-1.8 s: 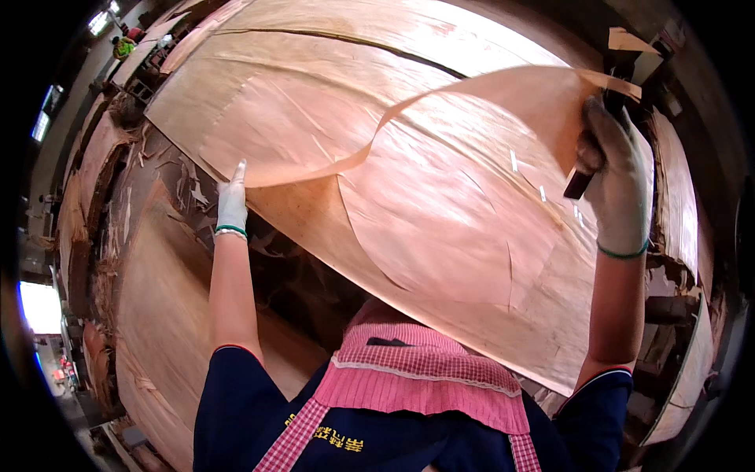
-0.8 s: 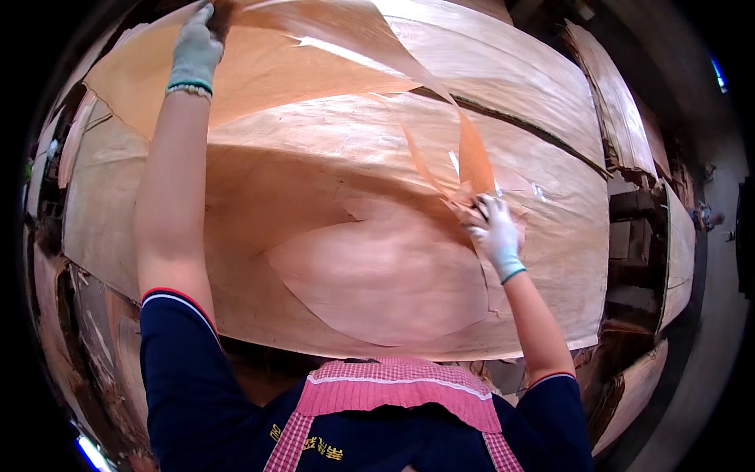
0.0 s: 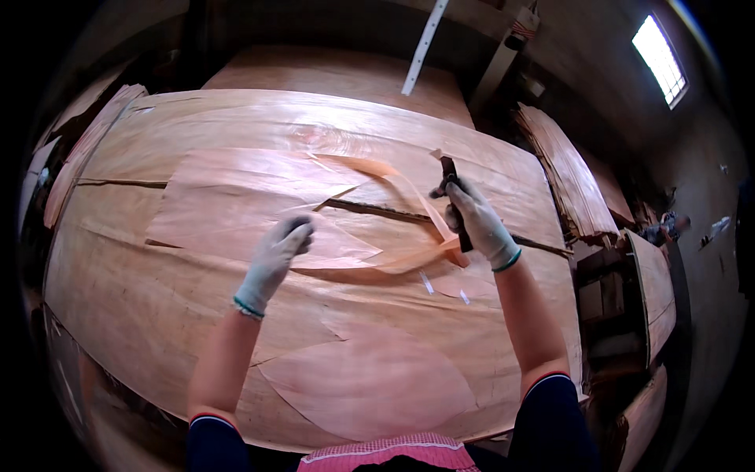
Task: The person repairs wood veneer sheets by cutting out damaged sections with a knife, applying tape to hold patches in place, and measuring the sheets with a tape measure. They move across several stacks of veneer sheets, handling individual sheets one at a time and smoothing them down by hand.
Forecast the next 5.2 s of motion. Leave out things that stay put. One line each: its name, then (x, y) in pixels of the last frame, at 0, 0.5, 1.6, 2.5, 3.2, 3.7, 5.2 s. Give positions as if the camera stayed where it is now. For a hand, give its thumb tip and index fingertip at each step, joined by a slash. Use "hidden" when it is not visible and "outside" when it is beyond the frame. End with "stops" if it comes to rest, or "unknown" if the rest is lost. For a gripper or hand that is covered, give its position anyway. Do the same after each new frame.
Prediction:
dark-handled knife: (454, 201) (454, 153) (375, 260) (462, 370) outside (270, 450) (414, 449)
strip of white tape: (423, 47) (423, 47) (384, 138) (328, 407) hidden (231, 436) outside
left hand: (306, 226)/(311, 219) (285, 176)/(287, 169) (419, 65)/(422, 67) outside/(485, 470) outside (235, 383)/(235, 382) (364, 449)/(381, 433)
right hand: (451, 184)/(439, 195) (450, 111)/(440, 124) (354, 228)/(359, 235) (471, 374)/(445, 366) outside (260, 449)/(264, 448) (402, 445)/(401, 446)

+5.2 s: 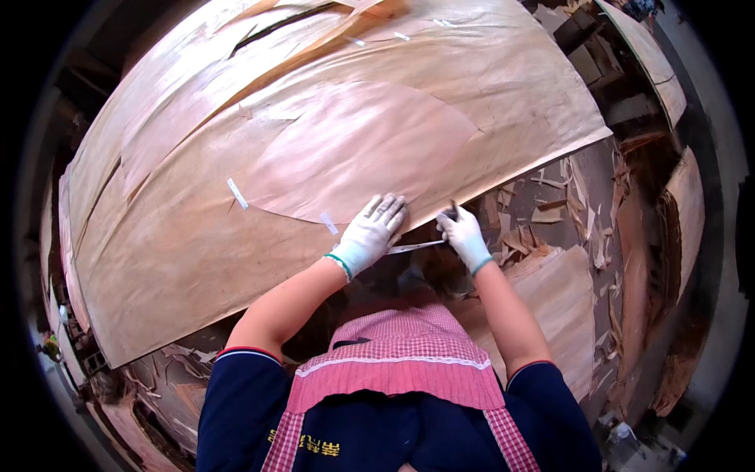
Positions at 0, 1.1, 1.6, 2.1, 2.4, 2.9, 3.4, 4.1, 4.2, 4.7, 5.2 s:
pink veneer sheet with an oval cutout: (201, 94) (201, 94) (201, 94) (201, 94) (201, 94) (201, 94) (201, 94) (201, 94) (201, 94) (201, 94) (186, 110)
dark-handled knife: (453, 214) (483, 209) (336, 173) (340, 173) (342, 172) (406, 127) (448, 108) (493, 146) (506, 153) (531, 239) (449, 267)
strip of white tape: (416, 247) (455, 170) (246, 151) (297, 137) (307, 144) (384, 101) (433, 123) (481, 147) (488, 146) hidden hidden
left hand: (399, 234)/(405, 205) (425, 129)/(432, 134) (175, 144)/(159, 126) (275, 111)/(271, 107) (298, 130)/(280, 109) (364, 101)/(366, 77) (427, 117)/(433, 96) (469, 152)/(474, 133) (479, 158)/(487, 139) (357, 121)/(346, 99) (138, 197)/(137, 206)
right hand: (438, 214)/(439, 217) (477, 205)/(483, 195) (309, 189)/(309, 175) (316, 158)/(320, 165) (319, 157)/(323, 163) (387, 107)/(388, 112) (435, 109)/(441, 113) (480, 145)/(489, 154) (491, 147)/(493, 157) (525, 250)/(526, 248) (405, 229)/(409, 226)

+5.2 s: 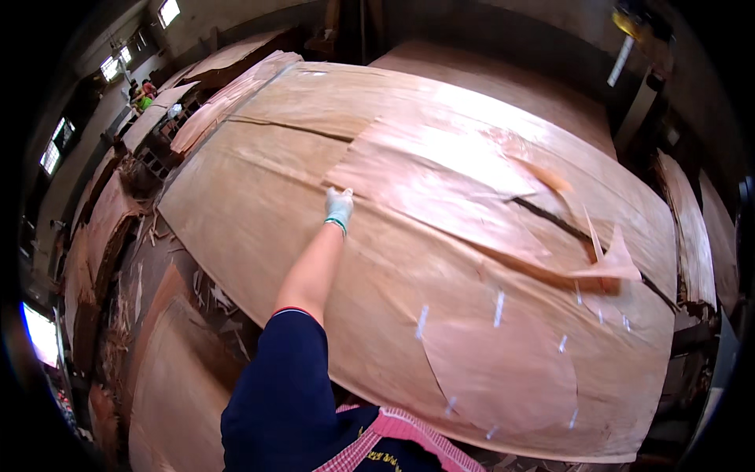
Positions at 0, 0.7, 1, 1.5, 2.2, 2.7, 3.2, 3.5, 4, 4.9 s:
pink veneer sheet with an oval cutout: (442, 183) (355, 170) (257, 183) (241, 211) hidden hidden hidden (265, 200) (242, 182) (287, 114)
dark-handled knife: outside (394, 432) (358, 402) (232, 295) hidden hidden hidden hidden (223, 136) (288, 84)
left hand: (349, 188)/(339, 189) (263, 141)/(264, 146) (187, 190)/(188, 195) (191, 228)/(193, 232) (83, 181)/(88, 178) (95, 152)/(100, 151) (111, 138)/(115, 139) (158, 127)/(162, 129) (186, 154)/(186, 157) (271, 69)/(274, 74)
right hand: (483, 444)/(486, 444) (400, 424)/(404, 424) (348, 406)/(351, 403) (224, 295)/(232, 300) (226, 159)/(224, 163) (224, 132)/(226, 136) (228, 136)/(227, 140) (233, 146)/(229, 149) (224, 137)/(226, 138) (284, 84)/(293, 83)

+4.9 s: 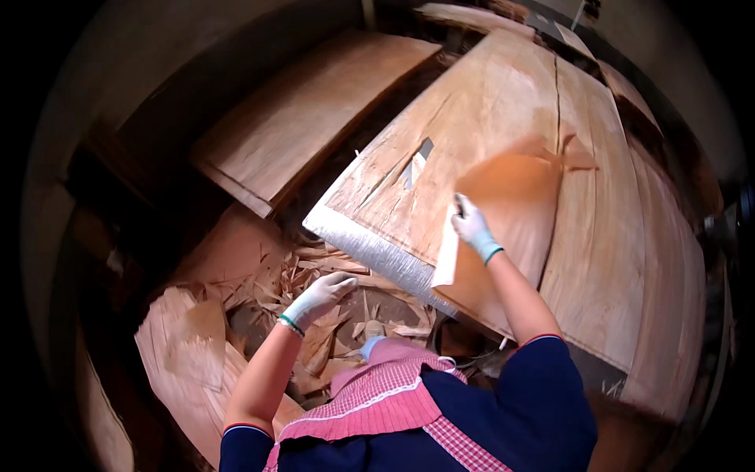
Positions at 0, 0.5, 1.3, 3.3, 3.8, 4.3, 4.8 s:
pink veneer sheet with an oval cutout: (510, 212) (454, 197) (408, 148) (422, 152) (428, 131) (429, 103) (437, 96)
dark-handled knife: (459, 206) (464, 231) (471, 266) (471, 277) (403, 205) (398, 221) (414, 189)
left hand: (355, 280)/(359, 281) (393, 234)/(393, 234) (371, 166)/(372, 166) (371, 179)/(377, 163) (399, 165)/(414, 158) (426, 121)/(435, 120) (432, 109)/(439, 110)
right hand: (454, 217)/(456, 198) (491, 327)/(509, 330) (460, 258)/(462, 263) (464, 270)/(470, 278) (400, 202)/(401, 206) (392, 218)/(404, 221) (405, 184)/(411, 193)

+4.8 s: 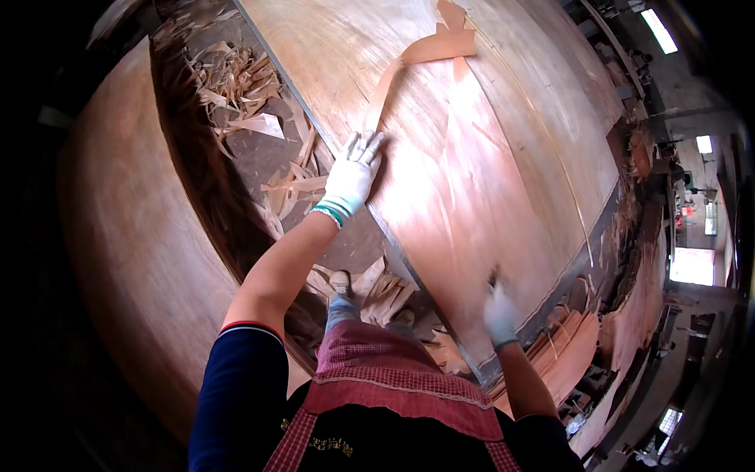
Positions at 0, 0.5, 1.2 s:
dark-handled knife: (493, 281) (385, 184) (398, 163)
left hand: (372, 160)/(378, 148) (384, 161)/(384, 140) (394, 167)/(389, 128)
right hand: (485, 289)/(490, 284) (381, 197)/(390, 199) (411, 173)/(418, 169)

